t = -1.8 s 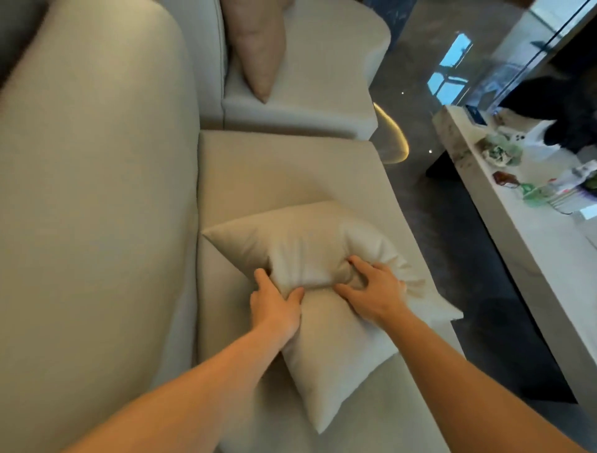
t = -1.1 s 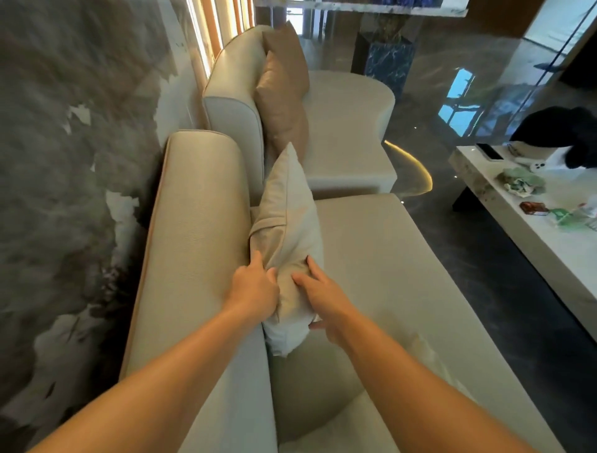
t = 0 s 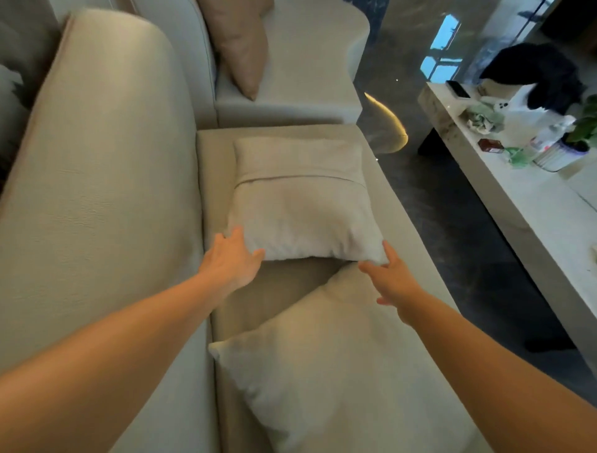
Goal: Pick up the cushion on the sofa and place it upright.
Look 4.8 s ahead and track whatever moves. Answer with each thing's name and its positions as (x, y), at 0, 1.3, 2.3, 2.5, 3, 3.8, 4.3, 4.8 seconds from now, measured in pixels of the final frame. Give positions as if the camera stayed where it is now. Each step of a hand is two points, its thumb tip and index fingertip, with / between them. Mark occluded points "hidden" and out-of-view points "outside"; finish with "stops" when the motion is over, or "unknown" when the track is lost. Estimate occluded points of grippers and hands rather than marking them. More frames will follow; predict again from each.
light grey cushion with dark seam: (300, 199) (197, 159) (243, 244) stops
light grey cushion: (345, 369) (345, 369) (345, 369) (340, 375) (388, 371) outside outside hidden
beige sofa with brown outer side: (238, 304) (238, 304) (238, 304) (238, 304) (238, 304) (238, 304) (238, 304) outside
left hand: (261, 248)/(239, 229) (205, 178)/(192, 141) outside outside outside/(350, 446) outside outside unknown
right hand: (359, 260)/(381, 239) (248, 232)/(238, 256) (463, 414)/(475, 362) (442, 408)/(466, 400) outside outside outside outside

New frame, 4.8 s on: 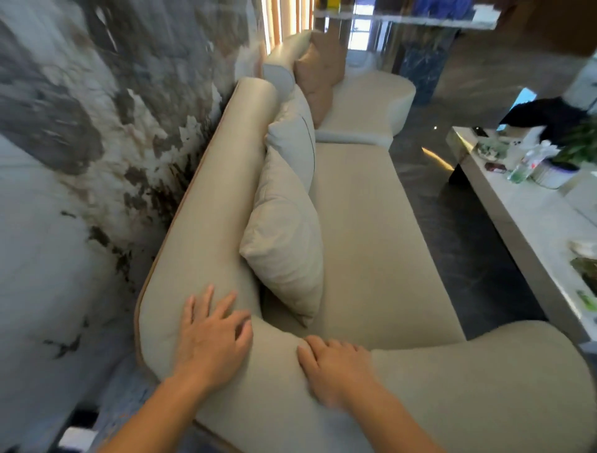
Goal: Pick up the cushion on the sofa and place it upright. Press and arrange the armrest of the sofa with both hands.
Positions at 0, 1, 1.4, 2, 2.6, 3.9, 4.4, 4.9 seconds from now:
beige sofa with brown outer side: (336, 271) (327, 289) (322, 267) (321, 251) (322, 248) (320, 243) (311, 246) (311, 246)
left hand: (249, 323)/(251, 314) (238, 329)/(213, 300) (228, 285)/(207, 263) (218, 267)/(203, 251) (214, 262)/(202, 247) (200, 253)/(193, 242) outside unknown
right hand: (302, 355)/(307, 348) (258, 445)/(283, 384) (242, 374)/(270, 333) (304, 313)/(320, 285) (300, 303)/(319, 292) (296, 287)/(312, 281) outside unknown

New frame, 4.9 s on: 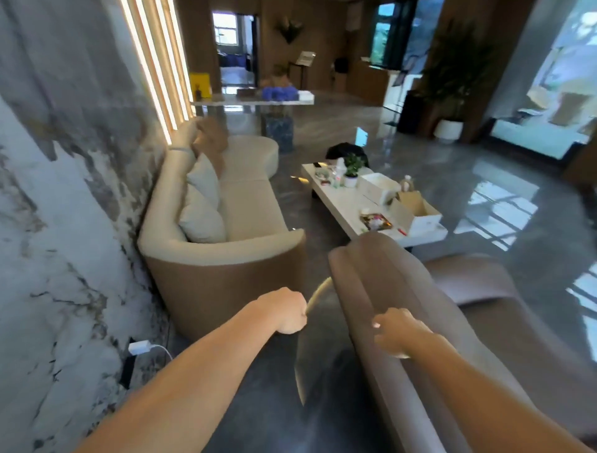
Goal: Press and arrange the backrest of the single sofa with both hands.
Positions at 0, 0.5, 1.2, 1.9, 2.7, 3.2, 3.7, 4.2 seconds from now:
brown leather armchair: (457, 341) (568, 408) (596, 436) outside outside outside outside outside
left hand: (300, 315)/(290, 324) (412, 382)/(480, 346) (443, 421)/(518, 380) outside outside outside outside outside
right hand: (379, 335)/(374, 325) (471, 447)/(511, 390) outside/(545, 428) outside outside outside outside outside

